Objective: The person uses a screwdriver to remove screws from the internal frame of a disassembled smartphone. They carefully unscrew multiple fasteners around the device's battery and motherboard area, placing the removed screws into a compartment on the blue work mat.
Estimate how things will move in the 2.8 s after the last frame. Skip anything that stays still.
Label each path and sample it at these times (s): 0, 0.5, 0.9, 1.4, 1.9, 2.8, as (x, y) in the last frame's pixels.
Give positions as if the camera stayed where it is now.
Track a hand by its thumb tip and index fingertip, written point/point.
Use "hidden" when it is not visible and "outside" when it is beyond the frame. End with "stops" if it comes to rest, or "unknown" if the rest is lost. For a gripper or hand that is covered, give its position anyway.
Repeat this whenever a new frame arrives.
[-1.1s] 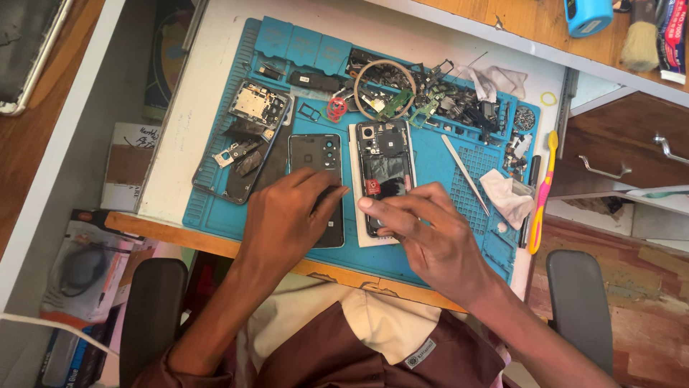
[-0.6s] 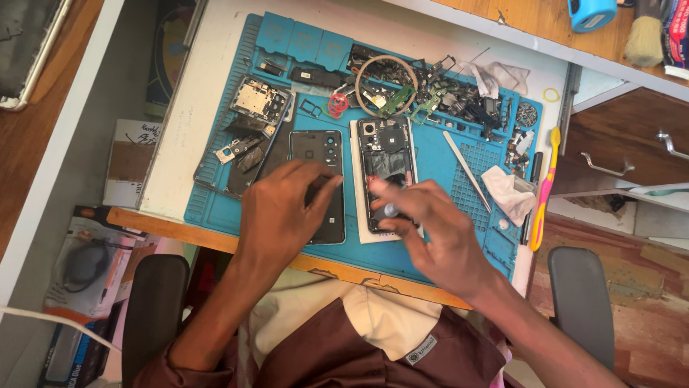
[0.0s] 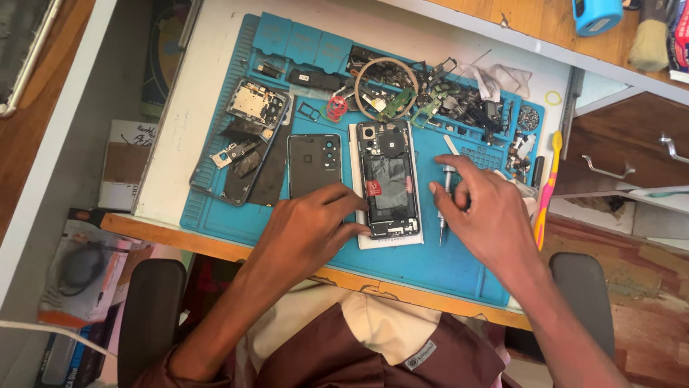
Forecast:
opened smartphone with exposed internals: (388, 179) (384, 185) (387, 189) (330, 224) (312, 219) (315, 225)
left hand: (362, 232)/(358, 210) (363, 233)/(364, 211) (369, 227)/(356, 200) (310, 172)/(347, 150) (302, 166)/(330, 144) (315, 171)/(340, 154)
right hand: (435, 191)/(443, 161) (403, 206)/(417, 186) (402, 213)/(409, 193) (366, 238)/(362, 216) (396, 126)/(372, 109) (402, 80)/(416, 62)

